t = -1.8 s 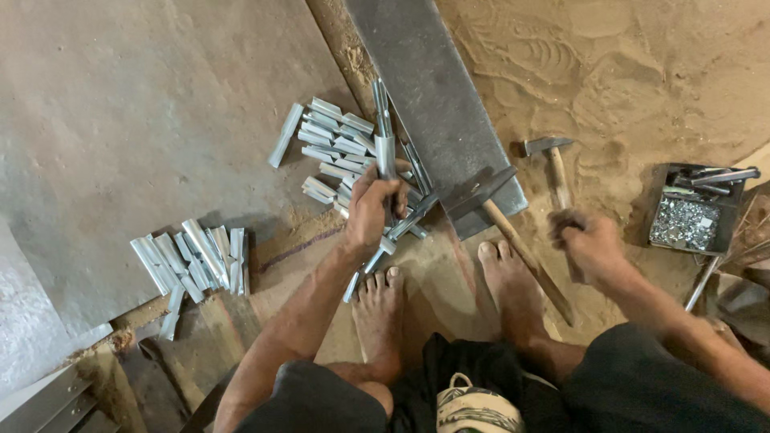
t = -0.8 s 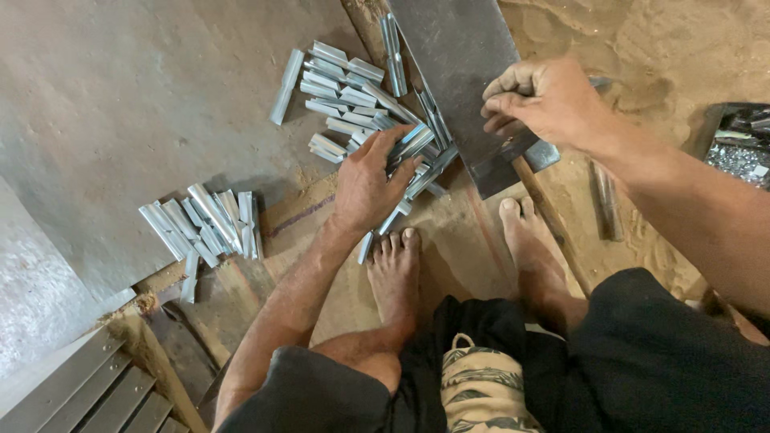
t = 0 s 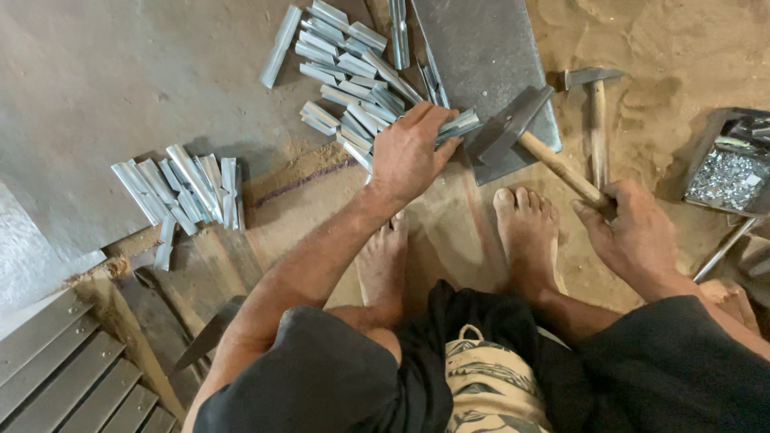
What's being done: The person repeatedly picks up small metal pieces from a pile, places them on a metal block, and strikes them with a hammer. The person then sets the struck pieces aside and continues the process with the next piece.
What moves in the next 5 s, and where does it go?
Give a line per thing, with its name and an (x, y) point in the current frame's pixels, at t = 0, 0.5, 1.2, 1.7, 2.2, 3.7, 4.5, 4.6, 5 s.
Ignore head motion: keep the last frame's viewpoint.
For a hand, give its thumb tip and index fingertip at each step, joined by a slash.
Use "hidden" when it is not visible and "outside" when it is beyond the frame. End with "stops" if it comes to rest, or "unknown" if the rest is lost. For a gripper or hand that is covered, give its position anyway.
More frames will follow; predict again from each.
long wooden-handled hammer: (556, 164) (536, 154) (589, 126) (563, 133) (581, 132) (507, 159) (517, 171) stops
silver metal hinge piece: (452, 126) (447, 126) (465, 100) (467, 100) (467, 100) (258, 138) (238, 168) (236, 172) (226, 188)
silver metal hinge piece: (280, 46) (280, 46) (280, 46) (280, 46) (280, 46) (280, 46) (279, 31) (269, 40) (347, 72)
left hand: (457, 141)/(452, 115) (458, 139)/(451, 114) (465, 122)/(463, 88) (465, 119)/(462, 87) (465, 121)/(457, 92) (271, 131)/(247, 113) (293, 50)/(276, 23) (287, 59)/(267, 37) (361, 89)/(341, 57)
right hand: (580, 204)/(607, 198) (561, 194)/(583, 187) (604, 178)/(625, 188) (584, 184)/(607, 178) (585, 173)/(613, 169) (544, 171)/(539, 179) (560, 223)/(564, 217) (559, 217)/(562, 214) (697, 100)/(705, 107)

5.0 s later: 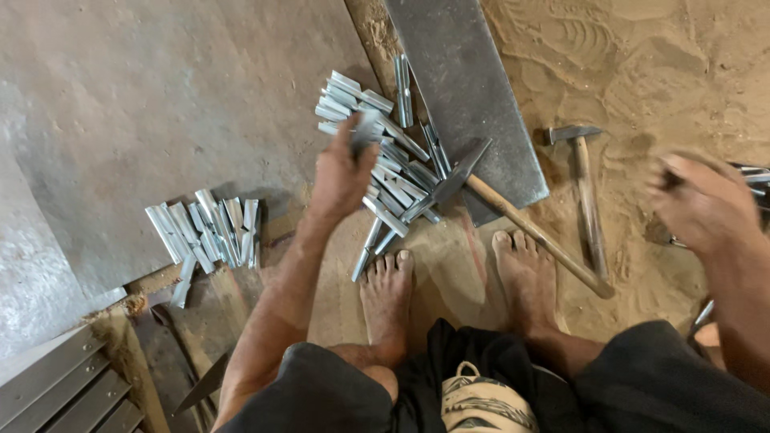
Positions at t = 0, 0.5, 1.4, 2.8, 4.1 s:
long wooden-handled hammer: (515, 216) (515, 216) (556, 218) (560, 161) (531, 168)
silver metal hinge piece: (362, 132) (387, 165) (448, 165) (453, 144) (453, 143)
left hand: (374, 146)/(357, 121) (394, 181)/(386, 150) (453, 177)/(447, 157) (455, 160)/(450, 134) (459, 160)/(449, 138)
right hand: (663, 156)/(670, 162) (466, 138)/(469, 129) (574, 251)/(594, 247) (582, 207)/(607, 222) (566, 212)/(584, 209)

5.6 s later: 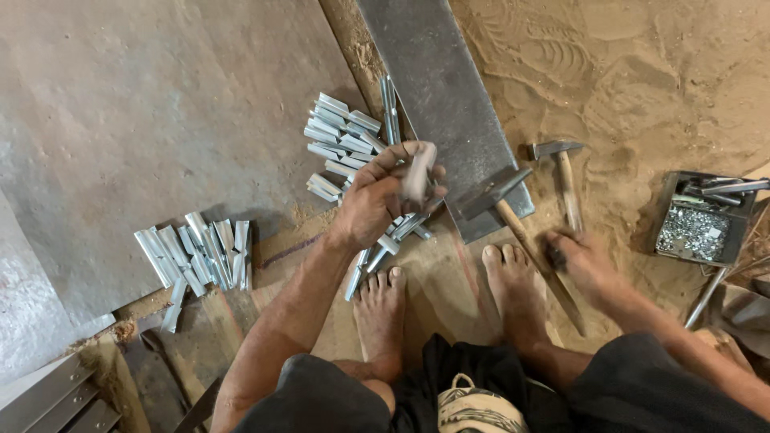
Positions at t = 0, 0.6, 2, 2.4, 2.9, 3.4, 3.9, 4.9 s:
long wooden-handled hammer: (523, 237) (523, 237) (512, 215) (516, 204) (552, 190) (533, 191) (545, 196) (518, 196)
silver metal hinge piece: (416, 176) (389, 172) (437, 191) (436, 190) (448, 175) stops
left hand: (405, 176)/(418, 151) (387, 179)/(411, 161) (443, 204)/(434, 182) (442, 201)/(433, 179) (453, 189)/(447, 165) (452, 190)/(445, 168) stops
right hand: (550, 233)/(536, 243) (510, 164)/(510, 162) (531, 239)/(552, 236) (536, 234)/(558, 234) (565, 224)/(586, 235) (549, 226)/(571, 221) (549, 224)/(568, 219) (542, 228)/(562, 229)

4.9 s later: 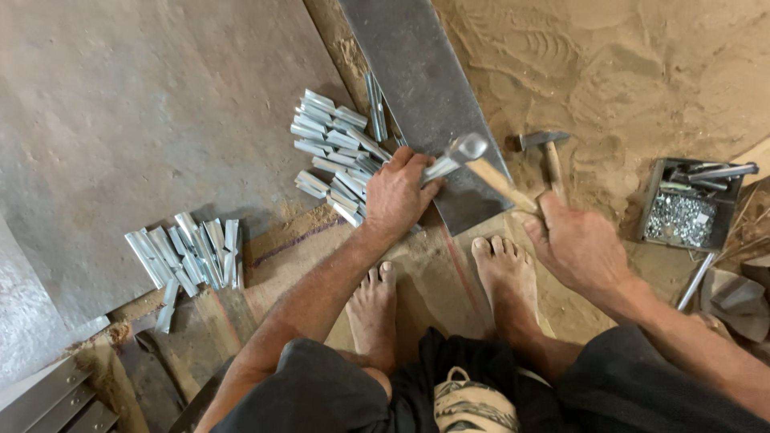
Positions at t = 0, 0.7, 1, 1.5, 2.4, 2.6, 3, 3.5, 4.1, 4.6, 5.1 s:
long wooden-handled hammer: (502, 186) (516, 180) (504, 212) (511, 231) (511, 231) (511, 231) (511, 231) (511, 231) (541, 215) (498, 212) (508, 221)
silver metal hinge piece: (437, 170) (427, 170) (264, 218) (266, 247) stops
silver metal hinge piece: hidden hidden (349, 264) (358, 268) (396, 190) (417, 181) (392, 179) (399, 178) (427, 193) stops
left hand: (441, 185)/(429, 164) (429, 180)/(413, 162) (277, 214)/(253, 201) (371, 257)/(361, 245) (395, 204)/(395, 179) (415, 193)/(412, 173) (392, 191)/(386, 172) (401, 191)/(393, 171) (431, 205)/(425, 186) stops
right hand: (529, 219)/(550, 219) (523, 207)/(536, 211) (526, 220)/(529, 234) (555, 180)/(549, 177) (489, 161)/(478, 156) (475, 155)/(477, 153) (448, 146)/(448, 154) (433, 170)/(453, 161) (553, 248)/(574, 246) (526, 238)/(546, 234) (519, 239)/(540, 236)

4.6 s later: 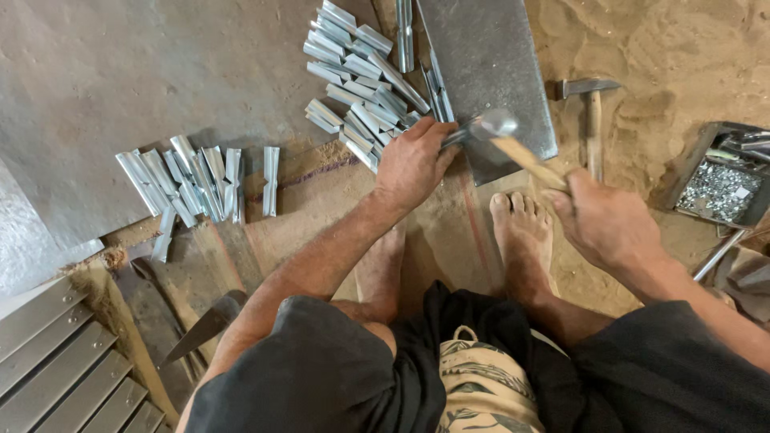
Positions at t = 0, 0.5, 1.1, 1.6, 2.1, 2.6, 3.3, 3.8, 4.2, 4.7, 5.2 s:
long wooden-handled hammer: (532, 164) (541, 174) (580, 141) (549, 145) (555, 143) (581, 137) (534, 189) (534, 189) (534, 189) (536, 182) (541, 168)
silver metal hinge piece: (452, 140) (453, 135) (469, 113) (469, 113) (469, 114) (471, 115) (428, 99) (409, 87) (426, 106) (448, 127) (452, 126)
left hand: (458, 151)/(452, 128) (455, 149)/(451, 123) (468, 129)/(465, 102) (466, 129)/(464, 105) (468, 136)/(460, 112) (471, 133)/(460, 110) (432, 110)/(445, 85) (417, 114)/(407, 64) (429, 125)/(424, 91) (453, 142)/(449, 115) (451, 141)/(448, 118)
right hand: (555, 197)/(578, 194) (548, 197)/(571, 195) (589, 184)/(610, 191) (563, 180)/(587, 188) (565, 185)/(583, 188) (590, 173)/(602, 159) (580, 176)/(562, 163) (552, 98)/(545, 96) (468, 108)/(478, 95) (534, 221)/(558, 220) (551, 194)/(577, 196)

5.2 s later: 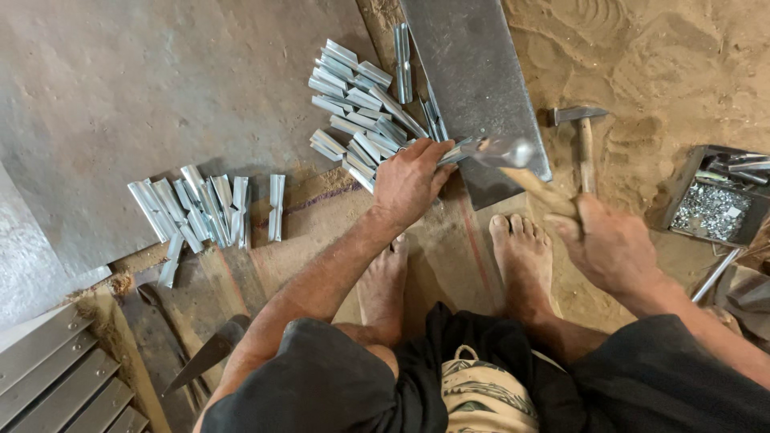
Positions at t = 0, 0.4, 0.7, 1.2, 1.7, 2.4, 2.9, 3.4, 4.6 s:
long wooden-handled hammer: (541, 192) (543, 178) (584, 156) (549, 167) (542, 160) (575, 162) (547, 172) (540, 210) (540, 210)
silver metal hinge piece: (454, 154) (452, 153) (461, 136) (465, 139) (465, 140) (468, 143) (359, 146) hidden hidden
silver metal hinge piece: (331, 153) (331, 153) (331, 153) (331, 153) (331, 153) (331, 153) (331, 153) (325, 154) (376, 169)
left hand: (453, 168)/(449, 146) (454, 167)/(449, 139) (461, 152)/(457, 125) (465, 156)/(461, 130) (466, 156)/(463, 128) (472, 160)/(458, 136) (371, 158)/(352, 133) (314, 134)/(307, 139) (366, 143)/(367, 147)
right hand: (552, 217)/(577, 218) (563, 211)/(586, 213) (591, 198)/(611, 212) (564, 206)/(592, 211) (566, 206)/(593, 209) (589, 202)/(592, 203) (556, 202)/(563, 222) (595, 174)/(580, 168) (492, 129)/(479, 124)

